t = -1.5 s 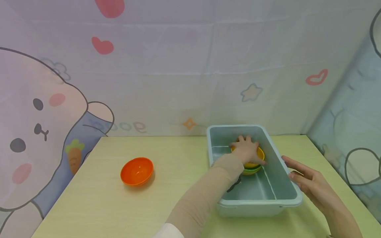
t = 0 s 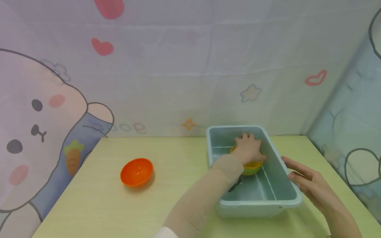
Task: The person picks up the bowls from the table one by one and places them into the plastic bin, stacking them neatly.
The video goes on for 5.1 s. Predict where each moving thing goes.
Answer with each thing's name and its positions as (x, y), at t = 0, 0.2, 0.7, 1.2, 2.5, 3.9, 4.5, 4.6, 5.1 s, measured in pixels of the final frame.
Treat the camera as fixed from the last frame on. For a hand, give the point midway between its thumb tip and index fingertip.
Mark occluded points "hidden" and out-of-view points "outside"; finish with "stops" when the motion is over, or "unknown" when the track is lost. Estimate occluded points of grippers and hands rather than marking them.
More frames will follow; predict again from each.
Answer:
left hand: (258, 148) (260, 147) (261, 141) (266, 138) (253, 141) (210, 143) (193, 147) (190, 148) (177, 154)

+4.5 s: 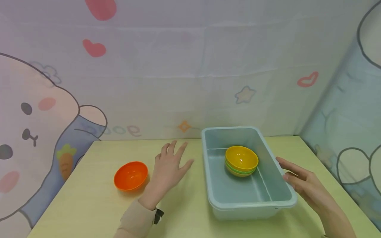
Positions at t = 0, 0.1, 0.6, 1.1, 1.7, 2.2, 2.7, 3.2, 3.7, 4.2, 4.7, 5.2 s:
orange plastic bowl: (131, 177) (131, 177) (131, 177) (131, 177) (131, 177) (131, 177) (131, 177) (131, 177) (132, 177) (132, 177) (135, 175) (142, 172)
left hand: (189, 149) (186, 151) (172, 156) (160, 158) (151, 161) (147, 162) (144, 165) (145, 167) (146, 166) (146, 166) (148, 165) (155, 162)

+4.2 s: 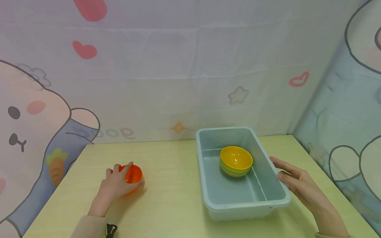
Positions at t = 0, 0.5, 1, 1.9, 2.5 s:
orange plastic bowl: (126, 180) (129, 178) (136, 175) (152, 164) (160, 158)
left hand: (140, 169) (143, 168) (149, 164) (162, 156) (170, 152)

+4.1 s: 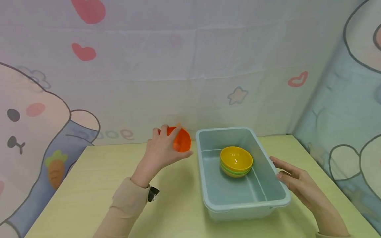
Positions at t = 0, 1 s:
orange plastic bowl: (176, 141) (197, 130)
left hand: (186, 136) (204, 127)

